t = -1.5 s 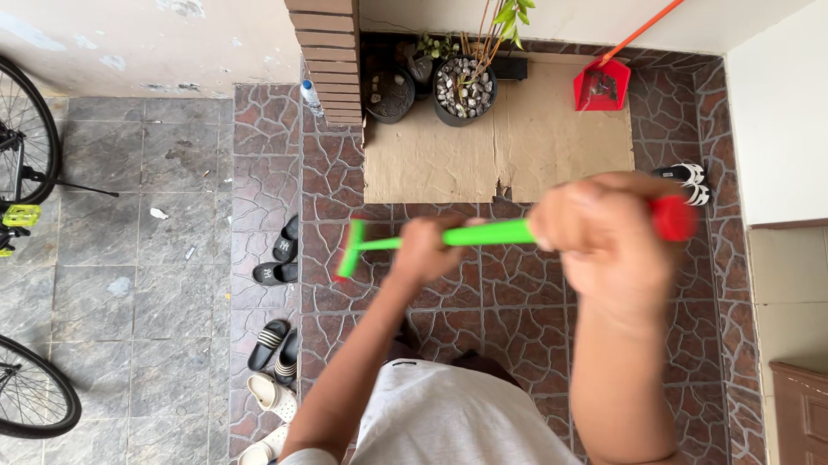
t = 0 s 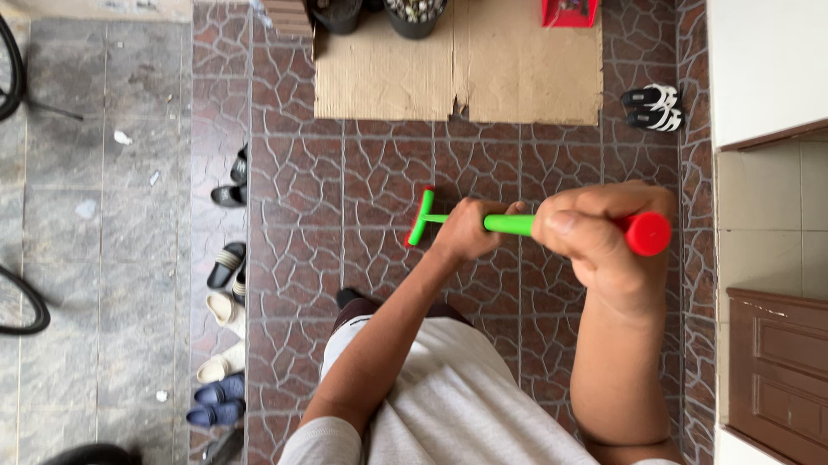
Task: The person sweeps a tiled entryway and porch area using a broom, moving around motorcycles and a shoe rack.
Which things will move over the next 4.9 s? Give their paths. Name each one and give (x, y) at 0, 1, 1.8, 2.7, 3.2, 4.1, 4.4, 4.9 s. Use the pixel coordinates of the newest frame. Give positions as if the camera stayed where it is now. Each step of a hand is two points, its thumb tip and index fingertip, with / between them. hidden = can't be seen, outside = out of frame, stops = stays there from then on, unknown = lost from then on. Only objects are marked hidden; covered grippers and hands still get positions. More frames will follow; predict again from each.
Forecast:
green broom with red bristles and red handle cap: (499, 225) outside (332, 405) outside (405, 459) outside outside outside
left hand: (518, 211)/(512, 214) (440, 386)/(435, 382) (347, 351)/(334, 362) (493, 429)/(492, 417) (406, 406)/(411, 389) outside/(624, 460) outside outside
right hand: (566, 218)/(601, 257) outside outside outside outside outside outside outside

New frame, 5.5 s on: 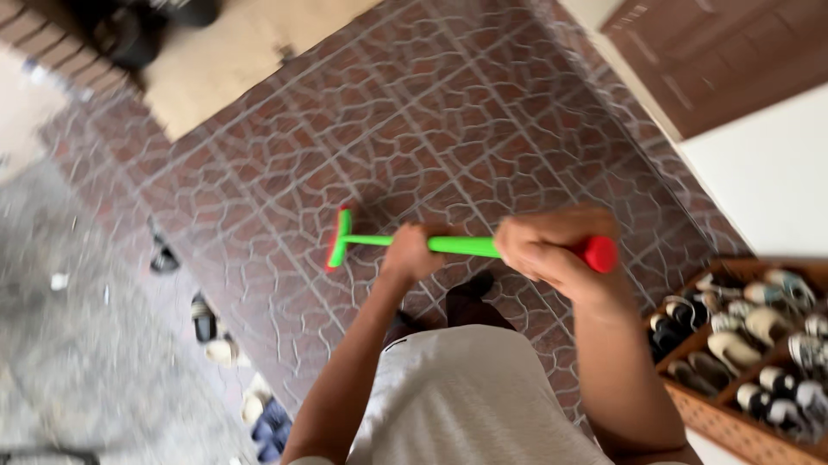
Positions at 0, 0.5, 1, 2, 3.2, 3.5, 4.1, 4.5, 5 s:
green broom with red bristles and red handle cap: (446, 244) (662, 229) outside outside outside outside outside outside outside
left hand: (449, 248)/(460, 230) (656, 232)/(627, 234) outside/(781, 295) outside/(821, 257) outside outside outside outside outside
right hand: (528, 246)/(548, 274) (733, 265)/(744, 300) outside outside outside outside outside outside outside

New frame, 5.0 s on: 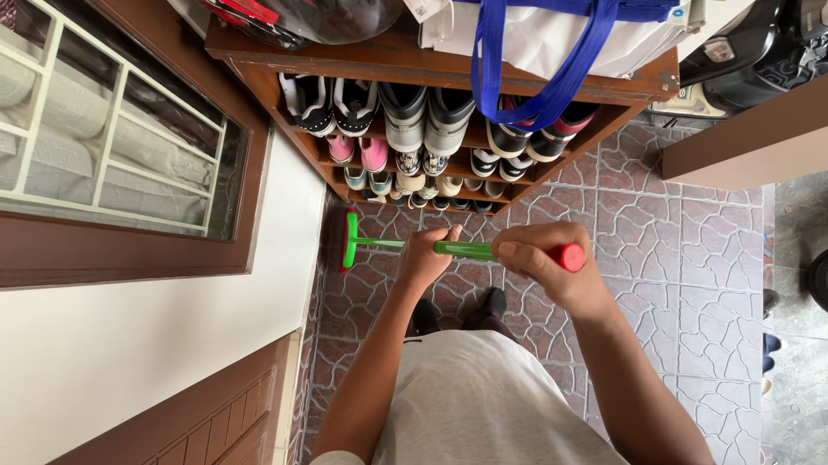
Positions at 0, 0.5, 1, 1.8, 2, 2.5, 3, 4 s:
green broom with red bristles and red handle cap: (449, 248) (450, 240) (492, 243) (487, 242) (478, 235) (481, 238) (547, 252) (461, 244)
left hand: (460, 228)/(446, 248) (459, 223)/(449, 241) (502, 224)/(482, 247) (498, 227)/(480, 250) (485, 218)/(468, 243) (496, 224)/(479, 250) (567, 243)/(548, 262) (464, 228)/(463, 253)
right hand: (511, 250)/(498, 257) (509, 232)/(500, 243) (567, 253)/(552, 258) (566, 233)/(575, 269) (572, 224)/(586, 259) (550, 228)/(551, 260) (626, 246)/(614, 273) (560, 207)/(564, 245)

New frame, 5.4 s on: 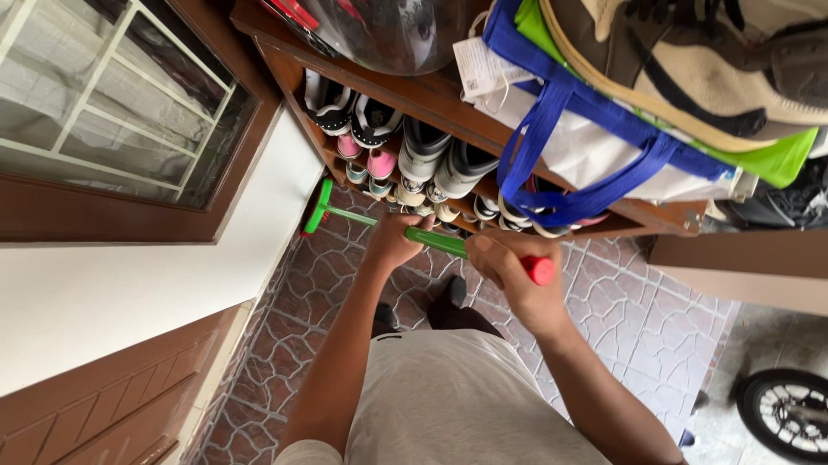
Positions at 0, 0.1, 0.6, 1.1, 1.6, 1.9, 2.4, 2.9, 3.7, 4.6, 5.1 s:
green broom with red bristles and red handle cap: (422, 236) (427, 232) (454, 234) (434, 235) (417, 248) (415, 256) (388, 276) (349, 278) (393, 255) (396, 247) (407, 258)
left hand: (435, 216)/(426, 235) (438, 214)/(434, 229) (460, 217)/(447, 234) (447, 218)/(431, 235) (427, 223)/(417, 248) (438, 232)/(426, 257) (397, 238)/(399, 262) (362, 245)/(369, 259) (419, 230)/(407, 254) (421, 225)/(403, 246) (428, 234)/(421, 254)
right hand: (487, 236)/(489, 274) (491, 225)/(491, 263) (536, 227)/(551, 271) (477, 221)/(485, 257) (472, 256)/(469, 285) (452, 253)/(465, 292) (454, 256)/(480, 282) (371, 236)/(406, 268) (452, 266)/(460, 299) (449, 247)/(462, 291) (477, 254)/(499, 298)

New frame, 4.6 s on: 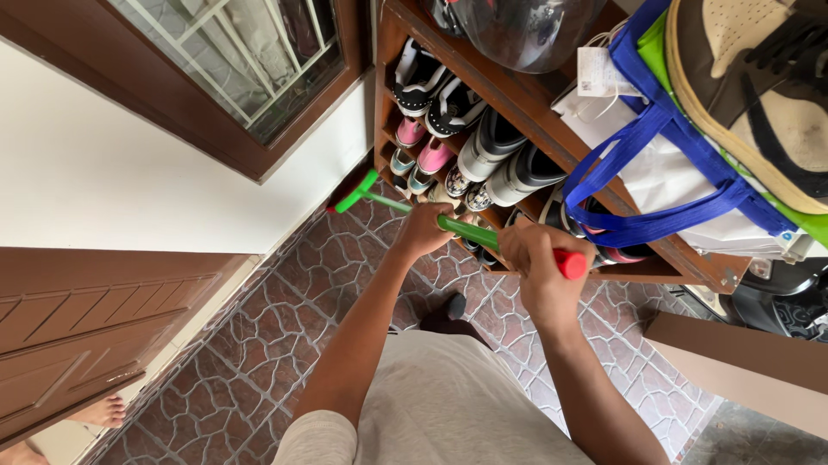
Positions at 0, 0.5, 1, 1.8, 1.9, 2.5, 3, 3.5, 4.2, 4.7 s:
green broom with red bristles and red handle cap: (452, 225) (465, 234) (452, 233) (452, 236) (450, 238) (453, 246) (454, 233) (477, 248) (475, 243) (463, 221)
left hand: (469, 219)/(444, 234) (477, 226)/(462, 244) (460, 224)/(452, 235) (449, 230)/(447, 239) (448, 231)/(446, 239) (456, 238)/(455, 240) (461, 222)/(452, 236) (480, 243)/(476, 248) (474, 239)/(473, 249) (466, 217)/(463, 226)
right hand: (526, 223)/(526, 267) (564, 227)/(570, 274) (523, 229)/(523, 271) (510, 227)/(519, 269) (518, 232)/(516, 267) (508, 245)/(511, 279) (534, 253)/(517, 259) (565, 259)/(567, 297) (556, 247)/(545, 280) (551, 221)/(553, 263)

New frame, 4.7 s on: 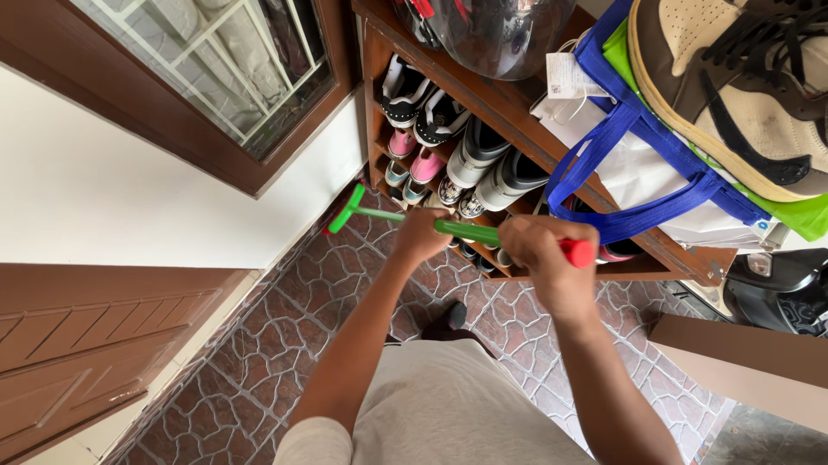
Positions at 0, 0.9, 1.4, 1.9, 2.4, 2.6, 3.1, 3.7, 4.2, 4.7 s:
green broom with red bristles and red handle cap: (449, 227) (418, 261) (347, 283) (378, 267) (348, 282) (342, 283) (370, 263) (412, 232) (438, 240) (422, 235)
left hand: (455, 224)/(453, 234) (428, 239)/(425, 255) (357, 263)/(354, 282) (405, 239)/(397, 263) (370, 264)/(372, 270) (363, 262)/(357, 279) (407, 237)/(405, 258) (441, 228)/(419, 239) (456, 223)/(445, 251) (437, 215)/(423, 234)
right hand: (525, 222)/(530, 262) (489, 267)/(526, 296) (379, 235)/(411, 270) (401, 265)/(406, 300) (405, 245)/(446, 279) (372, 246)/(407, 277) (376, 304)/(408, 321) (432, 259)/(454, 274) (478, 244)/(501, 263) (462, 249)/(481, 266)

